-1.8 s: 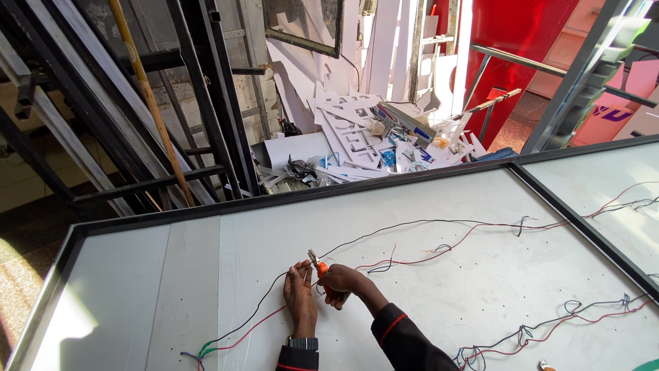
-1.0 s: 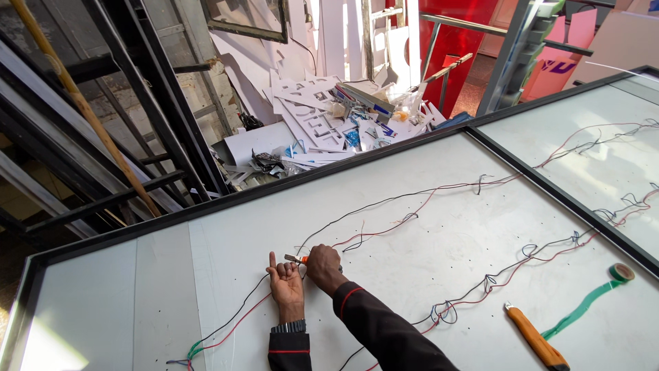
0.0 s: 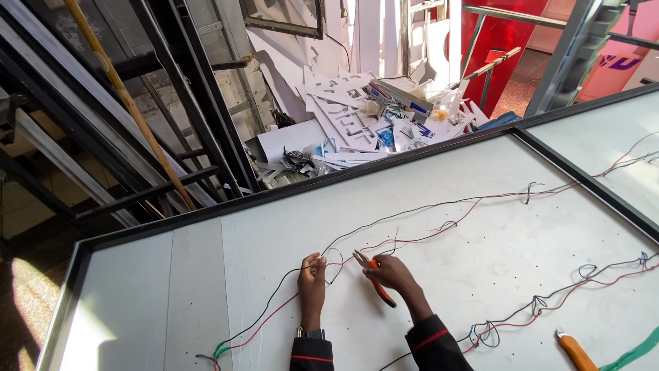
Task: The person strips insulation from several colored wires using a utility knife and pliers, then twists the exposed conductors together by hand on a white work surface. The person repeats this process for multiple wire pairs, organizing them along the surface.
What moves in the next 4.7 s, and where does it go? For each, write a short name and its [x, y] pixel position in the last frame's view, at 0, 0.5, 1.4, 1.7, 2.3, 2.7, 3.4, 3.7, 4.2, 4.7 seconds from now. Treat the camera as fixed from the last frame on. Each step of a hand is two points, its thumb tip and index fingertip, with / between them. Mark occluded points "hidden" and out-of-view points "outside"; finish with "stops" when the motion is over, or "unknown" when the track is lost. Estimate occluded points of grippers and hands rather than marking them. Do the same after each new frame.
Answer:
orange-handled pliers: [373, 268] [391, 295] stops
long black wire: [345, 235] [347, 233] [345, 229] [355, 226] [361, 231] [357, 227] [360, 227] [363, 229] stops
short dark lead wire: [335, 270] [335, 273] [326, 281] stops
left hand: [323, 259]/[320, 255] [322, 257]/[323, 260] [311, 260]/[318, 258] [315, 261]/[322, 263] [307, 261]/[318, 268] [311, 265]/[314, 266] [311, 263]/[314, 269] [320, 265]/[316, 265] [321, 263]/[315, 258] [316, 262]/[318, 260]
right hand: [365, 272]/[380, 274] [342, 258]/[344, 258] [311, 252]/[307, 256] [314, 253]/[313, 257] [317, 252]/[320, 257] [317, 251]/[320, 255] [318, 254]/[319, 258] [322, 250]/[322, 255] [316, 249]/[322, 252] [318, 244]/[317, 245]

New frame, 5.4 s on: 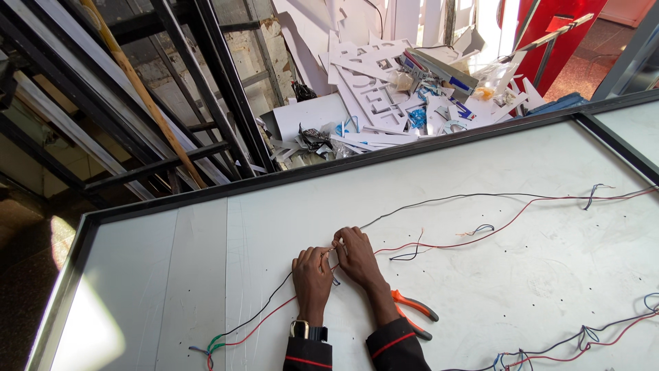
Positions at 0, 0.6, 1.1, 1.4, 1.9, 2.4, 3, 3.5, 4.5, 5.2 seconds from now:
long black wire: [378, 218] [383, 222] [365, 222] [374, 218] [378, 223] [366, 221] [380, 220] [380, 219] [374, 216] [381, 217]
right hand: [335, 242]/[335, 244] [331, 240]/[333, 243] [333, 258]/[338, 261] [337, 244]/[339, 247] [335, 244]/[336, 248] [327, 258]/[332, 254] [332, 240]/[334, 245] [331, 240]/[338, 246] [336, 244]/[335, 245] [330, 241]/[337, 242]

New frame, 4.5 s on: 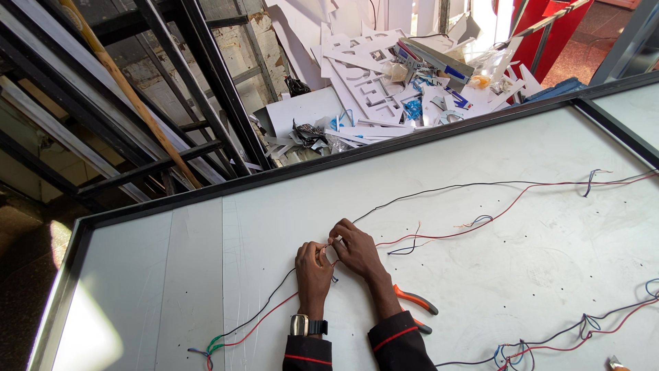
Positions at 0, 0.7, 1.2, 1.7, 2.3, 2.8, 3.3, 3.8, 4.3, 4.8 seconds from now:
long black wire: [372, 211] [379, 212] [368, 217] [382, 222] [369, 219] [367, 217] [377, 215] [381, 219] [375, 213] [374, 217]
right hand: [334, 241]/[332, 242] [328, 237]/[335, 239] [327, 251]/[329, 252] [325, 240]/[329, 246] [331, 253]/[326, 254] [326, 253]/[335, 264] [327, 244]/[329, 246] [326, 243]/[329, 240] [326, 249]/[324, 249] [330, 253]/[329, 254]

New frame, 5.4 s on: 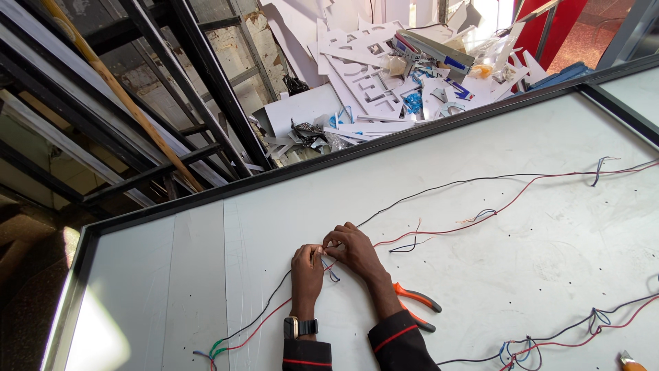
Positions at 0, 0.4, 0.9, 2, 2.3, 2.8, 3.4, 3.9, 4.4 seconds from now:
long black wire: [377, 213] [378, 217] [376, 213] [377, 215] [374, 214] [375, 219] [374, 217] [372, 215] [352, 229]
left hand: [318, 248]/[324, 253] [322, 254]/[324, 254] [321, 253]/[323, 251] [319, 250]/[324, 249] [318, 252]/[323, 252] [322, 255]/[322, 256] [320, 250]/[320, 255] [321, 249]/[322, 249] [324, 242]/[329, 234]
right hand: [323, 251]/[325, 247] [326, 243]/[330, 249] [326, 251]/[323, 248] [338, 251]/[329, 241] [324, 252]/[321, 251] [324, 245]/[328, 248] [325, 250]/[321, 248] [327, 232]/[327, 246] [380, 245]/[356, 229]

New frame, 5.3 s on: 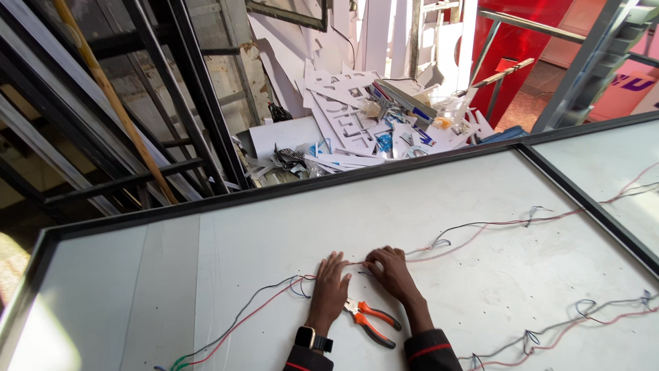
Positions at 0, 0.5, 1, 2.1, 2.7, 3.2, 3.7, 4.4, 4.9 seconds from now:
orange-handled pliers: [364, 314] [364, 314] [364, 314] [383, 297] [380, 282] [375, 286] [378, 274] [374, 260] [373, 263]
long black wire: [412, 253] [418, 258] [415, 257] [395, 249] [395, 246] [392, 248] [395, 246] [398, 245] [401, 243]
long red wire: [422, 260] [428, 267] [426, 266] [409, 257] [410, 255] [407, 257] [407, 258] [414, 261] [420, 259]
left hand: [348, 274]/[350, 262] [341, 274]/[345, 260] [349, 271]/[346, 273] [354, 259]/[349, 263] [351, 258]/[348, 261] [353, 259]/[350, 261] [357, 258]/[351, 262] [356, 254]/[363, 262] [325, 256]/[341, 241]
right hand: [363, 263]/[367, 265] [369, 267]/[366, 268] [371, 265]/[371, 252] [371, 304]/[361, 312] [373, 286]/[371, 288] [380, 300]/[385, 302] [366, 293]/[379, 306] [368, 273]/[380, 275] [372, 275]/[382, 270]

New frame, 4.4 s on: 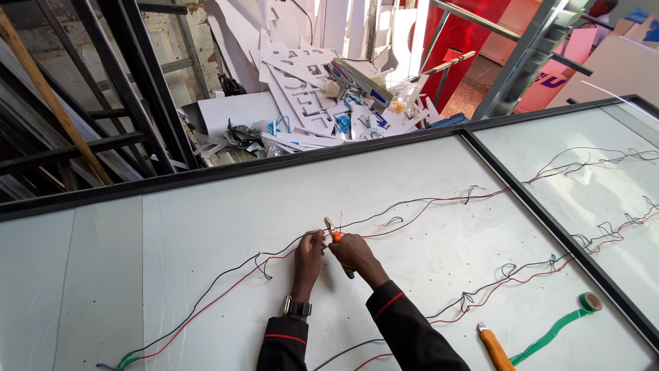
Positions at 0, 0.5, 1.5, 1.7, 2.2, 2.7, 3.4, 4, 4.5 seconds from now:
orange-handled pliers: [337, 237] [336, 239] [337, 236] [339, 238] [343, 247] [330, 246] [326, 246] [323, 237] [327, 234]
long black wire: [360, 222] [363, 219] [358, 213] [353, 209] [349, 213] [351, 218] [353, 215] [358, 210] [360, 210]
long red wire: [376, 235] [380, 233] [386, 234] [380, 230] [376, 233] [374, 239] [372, 230] [368, 221] [371, 223]
left hand: [321, 231]/[326, 238] [289, 234]/[305, 219] [296, 228]/[302, 223] [312, 249]/[310, 224] [311, 241]/[314, 238] [310, 243]/[318, 239] [282, 241]/[293, 229] [286, 238]/[295, 228] [289, 237]/[297, 232]
right hand: [330, 249]/[341, 251] [335, 251]/[344, 246] [335, 250]/[346, 238] [338, 257]/[345, 251] [343, 261]/[347, 260] [326, 254]/[337, 256] [330, 259]/[337, 251] [328, 242]/[336, 241] [330, 240]/[338, 240]

